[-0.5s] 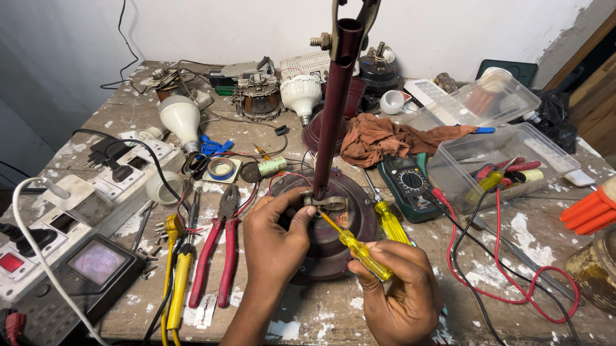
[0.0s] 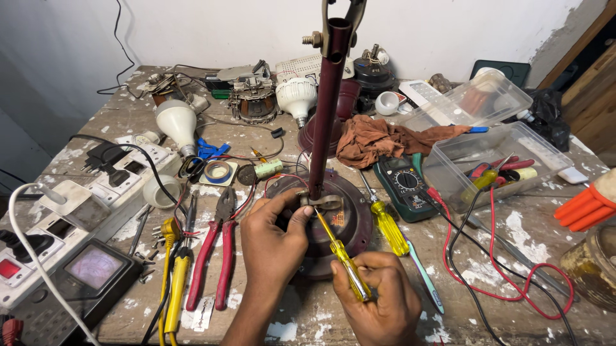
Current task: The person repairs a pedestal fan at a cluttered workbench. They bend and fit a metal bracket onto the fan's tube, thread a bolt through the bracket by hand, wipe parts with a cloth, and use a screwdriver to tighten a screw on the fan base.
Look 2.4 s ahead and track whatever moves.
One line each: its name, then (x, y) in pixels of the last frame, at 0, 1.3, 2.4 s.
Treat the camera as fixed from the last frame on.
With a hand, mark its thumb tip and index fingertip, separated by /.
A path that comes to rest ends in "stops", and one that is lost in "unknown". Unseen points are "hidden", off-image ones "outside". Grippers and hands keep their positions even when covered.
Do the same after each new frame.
small yellow screwdriver: (345, 259) (347, 236) (338, 233)
left hand: (307, 208)/(299, 191) (310, 209)/(298, 194) (297, 206)/(286, 192)
right hand: (335, 266)/(365, 277) (340, 247)/(355, 234) (330, 240)/(346, 239)

